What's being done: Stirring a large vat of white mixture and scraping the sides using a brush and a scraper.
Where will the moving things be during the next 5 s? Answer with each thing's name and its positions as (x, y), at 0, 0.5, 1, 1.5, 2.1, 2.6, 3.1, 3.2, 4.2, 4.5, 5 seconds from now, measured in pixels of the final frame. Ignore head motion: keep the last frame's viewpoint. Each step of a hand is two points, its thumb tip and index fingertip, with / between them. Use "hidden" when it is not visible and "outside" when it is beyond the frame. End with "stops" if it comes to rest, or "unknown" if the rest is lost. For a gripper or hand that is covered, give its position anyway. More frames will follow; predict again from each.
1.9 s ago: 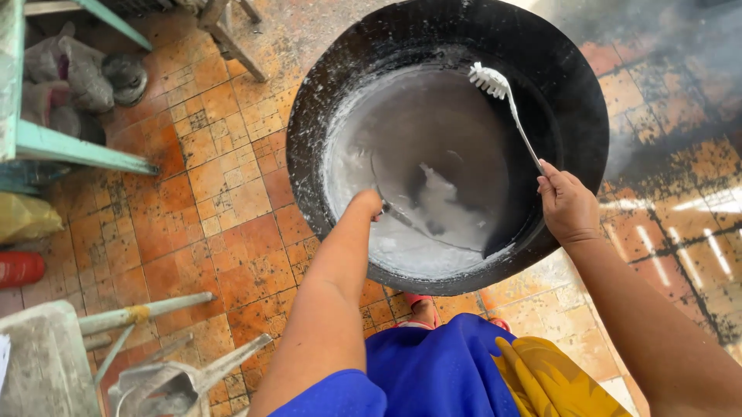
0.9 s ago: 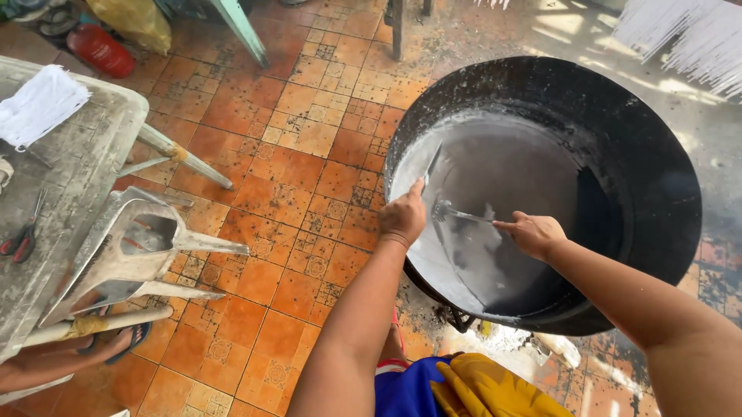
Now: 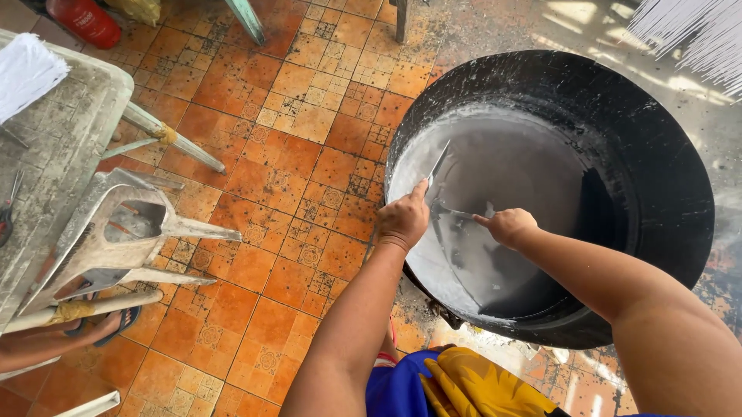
metal pasta spoon with white-coated pronged head: (463, 214) (468, 223) (489, 233) (511, 242) (541, 245) (506, 174) (517, 185) (521, 186) (553, 207) (496, 259) (501, 273)
right hand: (504, 226)/(477, 219) (505, 240)/(482, 231) (530, 257)/(506, 242) (555, 273)/(529, 253) (571, 275)/(561, 258) (539, 195)/(523, 184) (542, 206)/(529, 195) (548, 209)/(533, 196) (569, 242)/(561, 225) (530, 279)/(514, 266) (539, 294)/(521, 283)

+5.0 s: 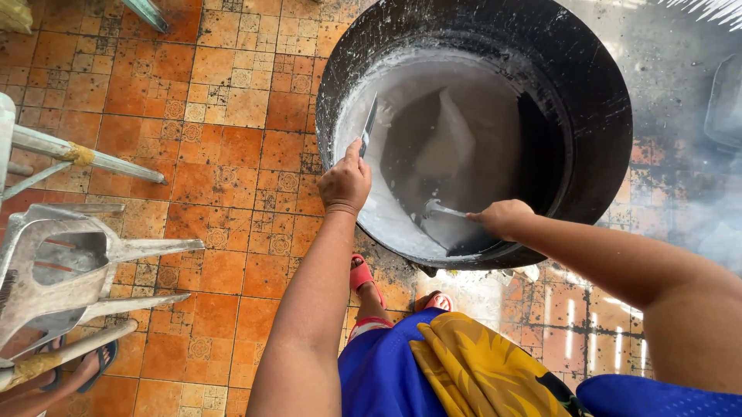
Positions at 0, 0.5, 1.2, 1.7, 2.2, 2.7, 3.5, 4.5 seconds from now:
metal pasta spoon with white-coated pronged head: (452, 212) (470, 226) (469, 214) (471, 231) (460, 234) (459, 225) (483, 173) (472, 109)
right hand: (489, 223)/(472, 217) (502, 234)/(490, 230) (496, 228)/(484, 220) (497, 241)/(489, 238) (499, 232)/(480, 232) (498, 228)/(477, 224) (510, 187)/(501, 180) (484, 121)/(494, 127)

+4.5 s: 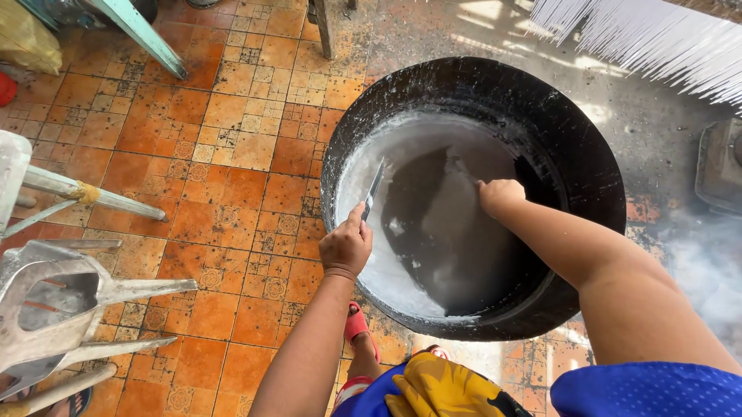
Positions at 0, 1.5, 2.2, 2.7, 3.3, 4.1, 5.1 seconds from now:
metal pasta spoon with white-coated pronged head: (470, 175) (460, 259) (486, 244) (502, 243) (511, 237) (509, 255) (510, 255)
metal knife: (373, 189) (376, 194) (381, 196) (373, 151) (476, 104) (501, 117) (518, 126)
left hand: (362, 225)/(363, 204) (362, 226)/(362, 211) (367, 224)/(368, 214) (351, 155)/(354, 156) (455, 99)/(461, 101) (487, 109)/(488, 114) (507, 108)/(506, 114)
right hand: (481, 187)/(490, 192) (486, 281)/(471, 265) (470, 295)/(483, 270) (452, 282)/(482, 270) (454, 281)/(480, 272) (450, 286)/(472, 283) (451, 283)/(475, 280)

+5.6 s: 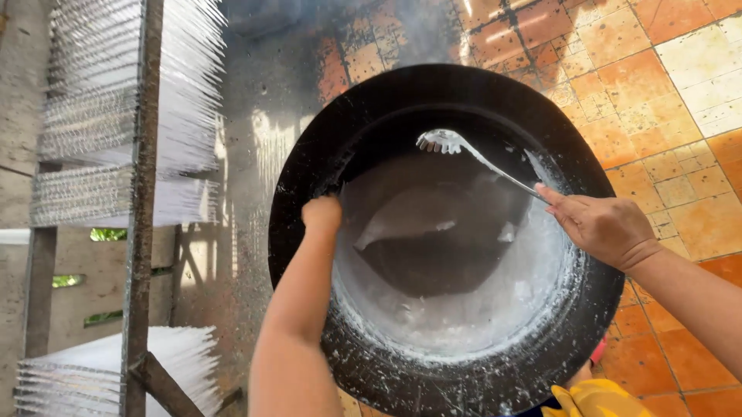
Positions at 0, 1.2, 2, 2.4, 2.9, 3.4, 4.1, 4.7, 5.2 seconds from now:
metal knife: (335, 190) (328, 212) (326, 218) (325, 222) (332, 258) (340, 262) stops
left hand: (329, 213)/(332, 211) (316, 235)/(318, 233) (318, 239)/(322, 239) (316, 247)/(318, 247) (318, 267)/(318, 262) (333, 277)/(334, 281) (338, 272)/(337, 273) (350, 278)/(348, 276) (343, 278)/(343, 283)

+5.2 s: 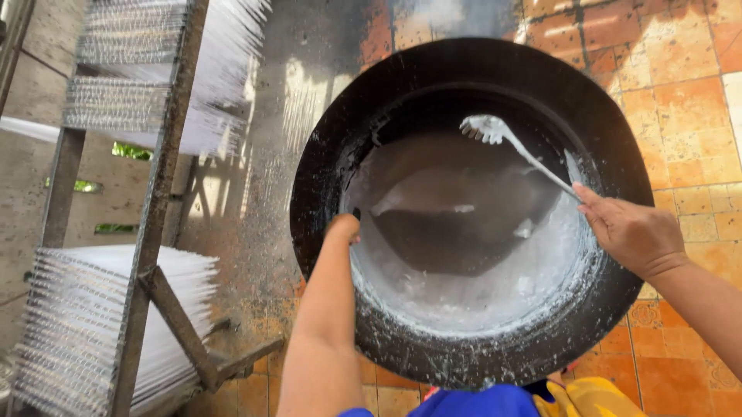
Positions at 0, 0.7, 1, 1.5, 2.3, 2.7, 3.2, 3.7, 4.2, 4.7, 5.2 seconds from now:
metal pasta spoon with white-coated pronged head: (525, 155) (526, 150) (526, 152) (526, 153) (522, 150) (526, 152) (525, 149) (527, 150) (525, 150) (528, 153) (528, 221)
metal knife: (356, 214) (350, 212) (347, 208) (347, 216) (352, 214) (354, 213) (360, 209) (365, 215) (345, 200) (342, 210) (417, 330)
left hand: (354, 231)/(352, 235) (346, 232)/(340, 208) (339, 218)/(337, 215) (345, 228)/(348, 226) (357, 211)/(357, 214) (346, 224)/(343, 227) (356, 216)/(357, 220) (363, 227)/(362, 230) (338, 212)/(340, 214) (336, 226)/(337, 222) (410, 379)/(410, 352)
right hand: (587, 206)/(579, 182) (585, 203)/(578, 180) (586, 203)/(579, 180) (586, 205)/(579, 181) (583, 205)/(575, 181) (586, 205)/(578, 181) (586, 203)/(580, 179) (589, 203)/(582, 180) (588, 202)/(580, 180) (587, 199)/(580, 176) (573, 265)/(559, 246)

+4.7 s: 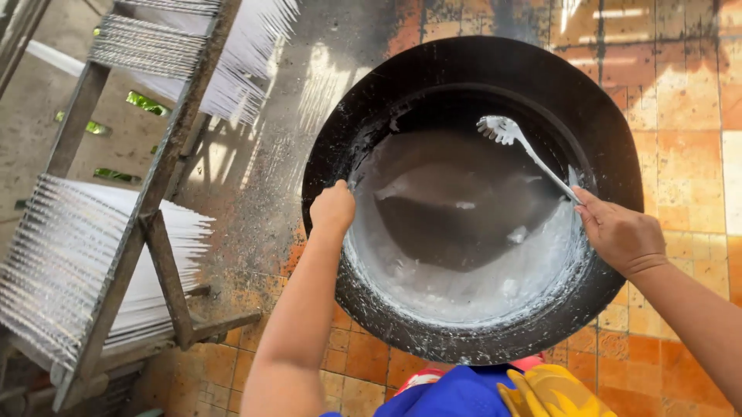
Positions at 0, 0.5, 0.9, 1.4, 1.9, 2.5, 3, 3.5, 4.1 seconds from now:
metal pasta spoon with white-coated pronged head: (534, 159) (526, 215) (506, 287) (520, 276) (521, 253) (530, 269) (525, 262) (535, 258) (540, 258)
metal knife: (351, 184) (408, 299) (510, 301) (491, 240) (514, 247) (487, 239) (438, 236) (462, 255) (456, 237)
left hand: (343, 198)/(344, 196) (393, 343)/(397, 320) (478, 333)/(480, 318) (462, 285)/(460, 271) (473, 280)/(465, 255) (443, 273)/(446, 268) (427, 270)/(426, 273) (450, 302)/(448, 281) (424, 278)/(440, 247)
right hand: (581, 208)/(578, 187) (560, 261)/(550, 243) (553, 328)/(530, 303) (576, 322)/(549, 296) (570, 302)/(562, 288) (594, 314)/(581, 294) (590, 320)/(569, 281) (574, 316)/(549, 283) (583, 303)/(560, 275)

